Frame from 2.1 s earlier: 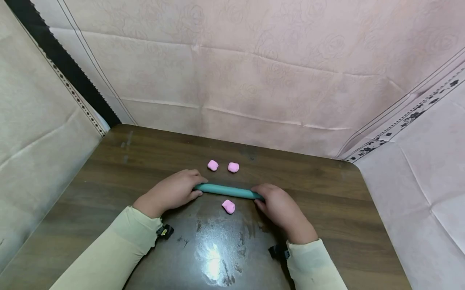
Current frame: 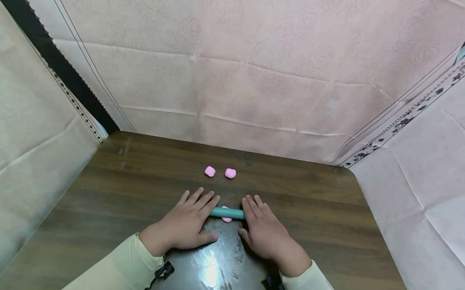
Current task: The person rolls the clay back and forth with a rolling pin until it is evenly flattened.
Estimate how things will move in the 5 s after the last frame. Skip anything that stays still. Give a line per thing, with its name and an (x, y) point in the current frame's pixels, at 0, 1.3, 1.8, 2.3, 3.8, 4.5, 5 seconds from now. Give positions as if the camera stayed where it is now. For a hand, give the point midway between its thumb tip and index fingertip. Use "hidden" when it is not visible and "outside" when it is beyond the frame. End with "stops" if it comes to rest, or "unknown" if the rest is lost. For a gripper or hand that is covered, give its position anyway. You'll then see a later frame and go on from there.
teal rolling pin: (224, 213) hidden (222, 221) (223, 213) hidden (224, 203) (223, 209)

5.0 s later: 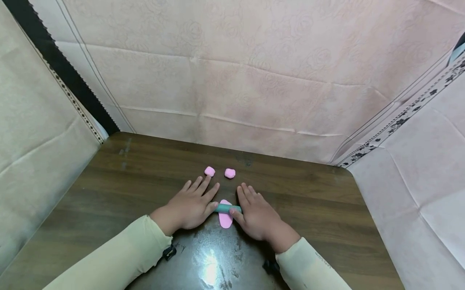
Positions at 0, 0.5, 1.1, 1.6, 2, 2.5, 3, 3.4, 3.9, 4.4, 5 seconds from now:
teal rolling pin: (223, 209) (222, 213) (221, 221) (220, 228) (220, 230) (221, 227) (221, 219) (222, 212) (223, 207) (223, 202) (223, 199)
left hand: (217, 195) (216, 208) (213, 223) (211, 236) (211, 242) (215, 231) (217, 215) (218, 201) (219, 186) unknown
right hand: (232, 199) (232, 211) unknown

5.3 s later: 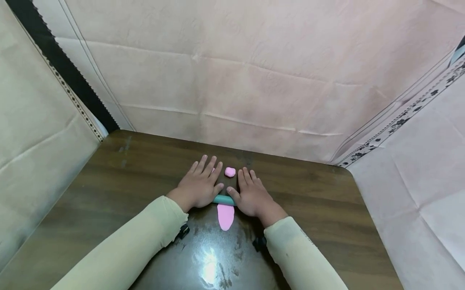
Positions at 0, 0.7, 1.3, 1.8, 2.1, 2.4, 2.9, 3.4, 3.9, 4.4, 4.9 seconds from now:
teal rolling pin: (223, 200) (224, 210) (223, 220) (222, 227) (223, 230) (223, 230) (223, 221) (223, 215) (224, 212) (224, 208) (225, 204)
left hand: (221, 175) (221, 193) (220, 215) (218, 232) (218, 239) (218, 240) (220, 219) (222, 207) (222, 199) unknown
right hand: (232, 179) (229, 199) (228, 219) (229, 232) (229, 237) (228, 236) (228, 218) (229, 206) unknown

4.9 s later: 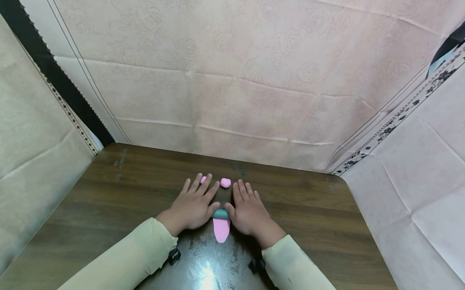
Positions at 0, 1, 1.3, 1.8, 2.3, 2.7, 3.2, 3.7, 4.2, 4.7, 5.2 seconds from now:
teal rolling pin: (220, 214) (220, 212) (220, 211) (220, 216) (220, 221) (219, 224) (218, 231) (218, 237) (218, 235) (218, 228) (219, 221)

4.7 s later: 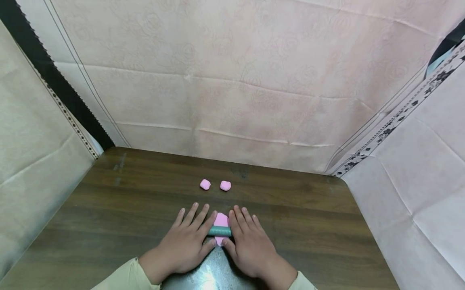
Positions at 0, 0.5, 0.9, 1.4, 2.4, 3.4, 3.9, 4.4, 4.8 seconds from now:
teal rolling pin: (218, 231) (219, 224) (220, 219) (220, 216) (221, 218) (219, 236) (219, 234) (219, 224) (220, 219)
right hand: (225, 226) (226, 212) (227, 202) (228, 196) (226, 201) (224, 236) (223, 233) (224, 214) (226, 203)

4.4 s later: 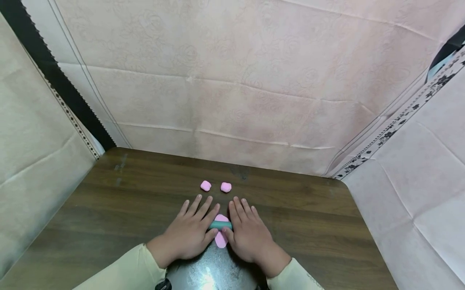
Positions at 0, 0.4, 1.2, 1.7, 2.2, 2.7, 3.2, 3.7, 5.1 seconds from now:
teal rolling pin: (219, 226) (220, 220) (221, 212) (221, 210) stops
pink clay piece: (222, 232) (222, 232) (222, 232) (222, 232) (222, 230) (219, 229) (218, 228) stops
left hand: (218, 218) (220, 208) (220, 192) (218, 210) stops
right hand: (225, 215) (226, 204) (228, 190) (227, 188) (220, 214) (224, 237) (220, 239) (220, 242) (219, 245)

